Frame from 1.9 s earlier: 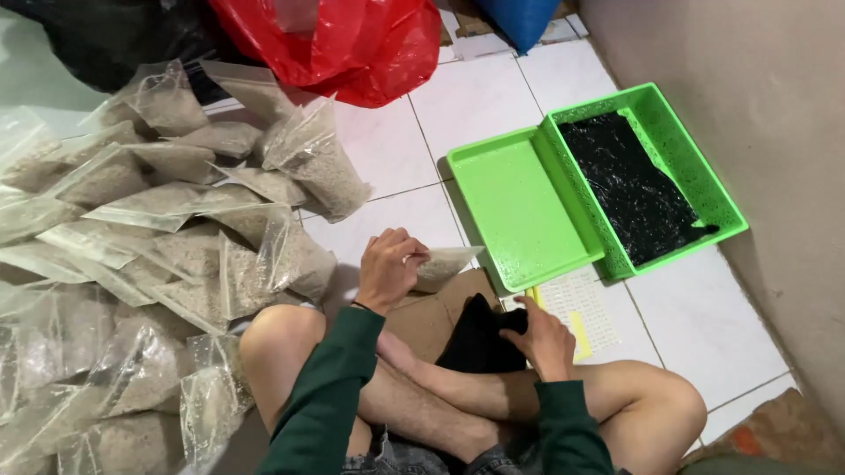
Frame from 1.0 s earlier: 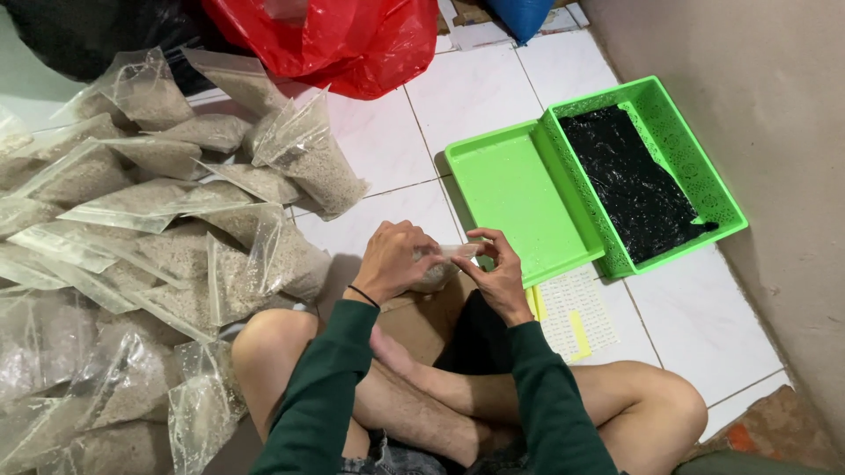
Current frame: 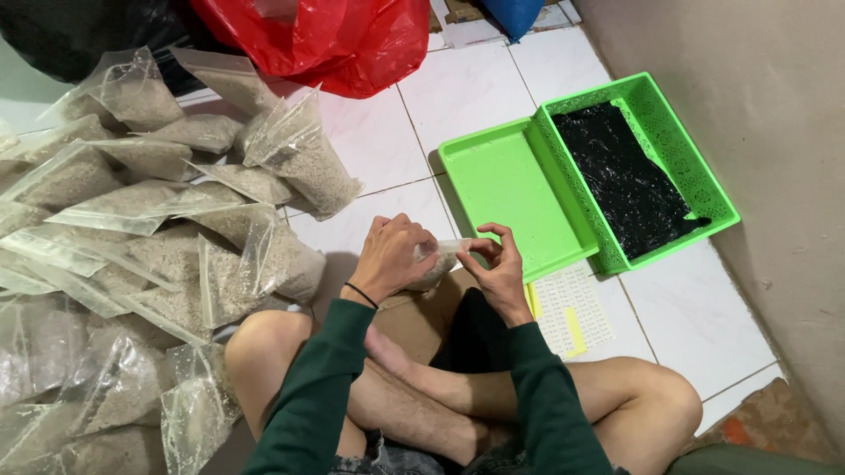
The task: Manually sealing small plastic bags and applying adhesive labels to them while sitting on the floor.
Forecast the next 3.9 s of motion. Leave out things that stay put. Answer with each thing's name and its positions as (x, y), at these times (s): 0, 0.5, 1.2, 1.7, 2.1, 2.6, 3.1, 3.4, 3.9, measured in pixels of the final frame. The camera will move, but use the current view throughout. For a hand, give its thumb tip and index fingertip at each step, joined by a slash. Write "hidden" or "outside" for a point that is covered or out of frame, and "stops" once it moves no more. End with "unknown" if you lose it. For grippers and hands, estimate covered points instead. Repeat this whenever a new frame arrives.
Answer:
left hand: (433, 254)/(429, 252) (445, 258)/(442, 254) (424, 257)/(420, 253) (426, 254)/(422, 252) (423, 254)/(420, 252) (410, 254)/(408, 248) (413, 250)/(411, 246) stops
right hand: (456, 257)/(480, 229) (451, 261)/(480, 237) (444, 260)/(471, 227) (437, 258)/(467, 228) (430, 257)/(462, 230) (433, 257)/(463, 228) (434, 256)/(463, 229) (425, 257)/(455, 221) (426, 255)/(457, 219)

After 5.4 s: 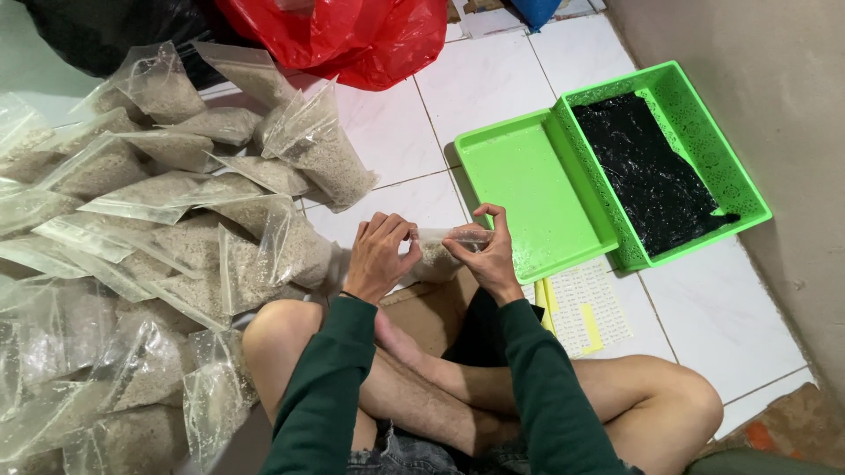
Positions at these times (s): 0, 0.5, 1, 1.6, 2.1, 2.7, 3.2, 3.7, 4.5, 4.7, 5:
small clear zip bag of grains: (434, 256) (436, 257) (437, 258) (437, 257) (438, 255) (440, 253) (440, 254) (441, 253) (458, 249) (479, 238) (488, 238)
black cloth: (478, 332) (478, 332) (478, 332) (478, 332) (478, 332) (478, 332) (478, 332) (478, 332) (477, 322) (491, 260) (483, 240)
left hand: (412, 237)/(412, 237) (419, 243)/(419, 240) (429, 241)/(423, 241) (434, 241)/(433, 238) (432, 241)/(430, 237) (432, 242)/(429, 236) (430, 241)/(427, 236) (430, 241)/(427, 237) (463, 236)/(455, 219) (472, 230)/(473, 230) (462, 223)/(461, 230)
right hand: (443, 246)/(475, 213) (441, 248)/(474, 214) (440, 248)/(472, 212) (437, 251)/(472, 208) (443, 245)/(480, 213) (458, 246)/(497, 213) (465, 242)/(501, 217) (471, 239)/(505, 216) (492, 319)/(488, 299) (498, 266)/(510, 243) (474, 261)/(488, 233)

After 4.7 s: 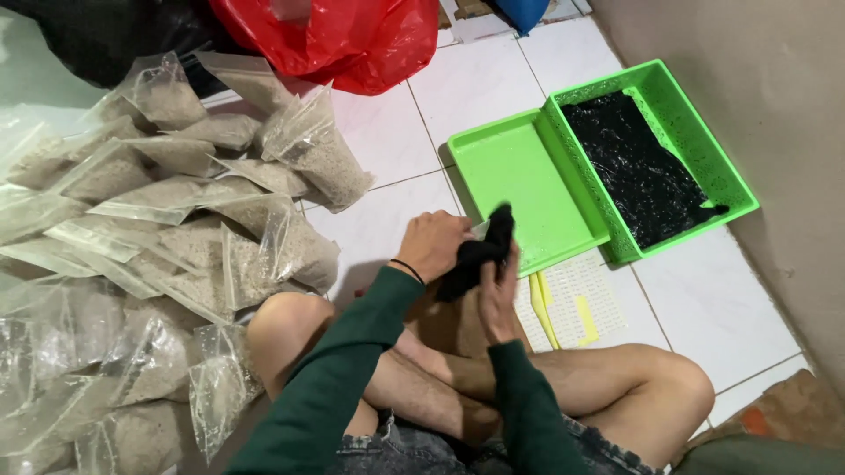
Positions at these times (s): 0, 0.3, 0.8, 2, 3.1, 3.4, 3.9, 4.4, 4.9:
small clear zip bag of grains: (469, 237) (476, 236) (497, 233) (472, 234) (458, 283) (460, 253) (425, 252) (400, 266) (409, 259)
black cloth: (479, 256) (468, 234) (499, 256) (494, 267) (472, 357) (529, 259) (458, 244) (373, 238) (428, 244)
left hand: (461, 229)/(463, 230) (450, 222)/(450, 229) (486, 233)/(479, 249) (471, 198)/(457, 211) (464, 193)/(466, 208) (456, 225)/(451, 232) (419, 251)/(419, 209) (384, 248)/(386, 255) (396, 245)/(403, 246)
right hand: (488, 264)/(499, 242) (463, 257)/(476, 230) (426, 286)/(430, 271) (484, 279)/(495, 277) (478, 289)/(478, 287) (545, 254)/(528, 275) (473, 258)/(462, 231) (406, 236)/(384, 224) (449, 248)/(448, 240)

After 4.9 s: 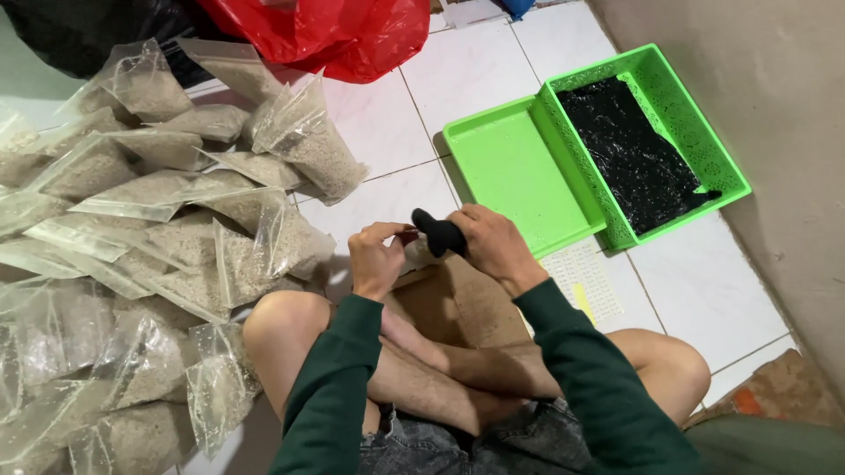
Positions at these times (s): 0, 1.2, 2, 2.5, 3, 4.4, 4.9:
black cloth: (440, 234) (461, 224) (509, 306) (503, 317) stops
yellow-backed label sheet: (572, 293) (572, 293) (572, 293) (561, 292) (575, 288) (528, 249) (527, 279)
left hand: (402, 234)/(411, 235) (401, 229)/(407, 231) (431, 242)/(407, 211) (441, 252)/(399, 206) (453, 260)/(443, 251) (526, 266)/(523, 261) (521, 262)/(522, 261)
right hand: (457, 237)/(456, 228) (460, 225)/(457, 213) (477, 297)/(483, 281) (573, 268)/(583, 261) (576, 262)/(582, 250) (524, 276)/(522, 271) (526, 272)/(526, 263)

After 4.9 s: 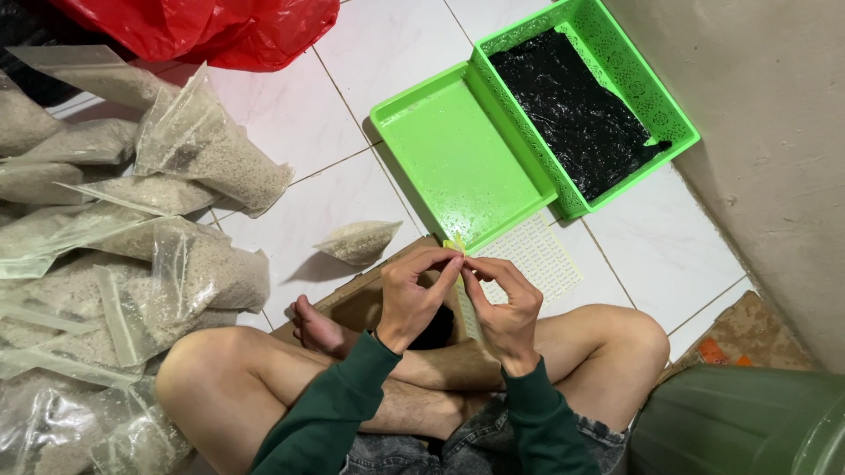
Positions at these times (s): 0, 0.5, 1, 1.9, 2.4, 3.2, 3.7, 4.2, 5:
yellow-backed label sheet: (458, 284) (468, 306) (465, 285) (465, 298) (468, 285) (475, 273) (477, 273) (477, 274) (515, 275)
left hand: (458, 258)/(460, 257) (463, 263)/(463, 255) (457, 259)/(458, 259) (453, 260)/(454, 263) (458, 260)/(459, 260) (457, 261)/(454, 261) (453, 262)/(450, 263) (452, 262)/(451, 264) (441, 258)/(444, 260)
right hand: (464, 268)/(463, 260) (468, 271)/(464, 262) (466, 272)/(461, 259) (463, 273)/(461, 262) (468, 269)/(464, 263) (465, 269)/(461, 262) (464, 272)/(460, 265) (467, 271)/(463, 264) (529, 246)/(530, 238)

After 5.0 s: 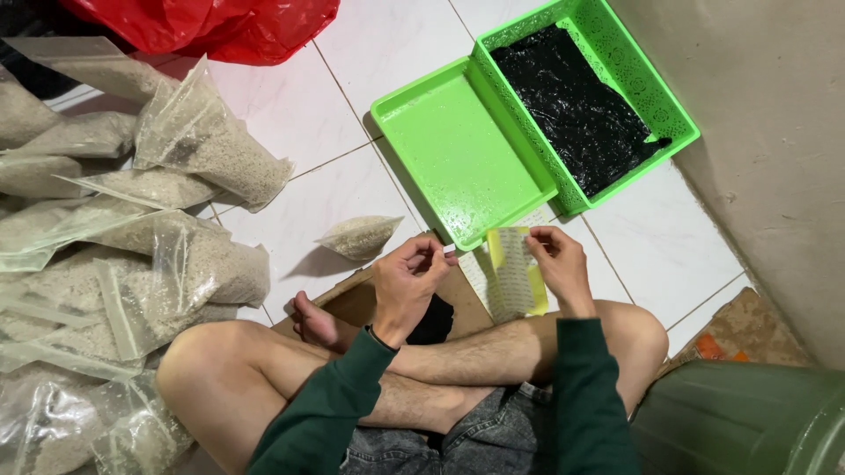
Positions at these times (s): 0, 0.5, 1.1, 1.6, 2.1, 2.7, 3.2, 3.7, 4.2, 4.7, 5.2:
small clear zip bag of grains: (360, 237) (360, 237) (360, 237) (360, 237) (360, 237) (357, 227) (365, 225) (387, 238) stops
yellow-backed label sheet: (515, 272) (508, 290) stops
small white adhesive label: (449, 249) (443, 247) (441, 257) (456, 257) (474, 259) (452, 266) (465, 263) (409, 254) (406, 247) stops
left hand: (440, 255)/(443, 256) (435, 253)/(435, 253) (437, 256)/(438, 254) (440, 264)/(452, 258) (363, 247)/(304, 216) (386, 259)/(366, 208) (392, 232)/(362, 219) (369, 233)/(383, 210) (399, 249)/(391, 220) (403, 250)/(397, 226) (402, 247)/(399, 230)
right hand: (528, 243)/(530, 235) (499, 249)/(499, 239) (448, 259)/(445, 252) (464, 257)/(457, 255) (482, 257)/(477, 258) (460, 268)/(456, 268) (477, 266)/(472, 269) (412, 257)/(417, 255) (412, 252)/(415, 250) (410, 252)/(413, 251) (417, 250)/(419, 239)

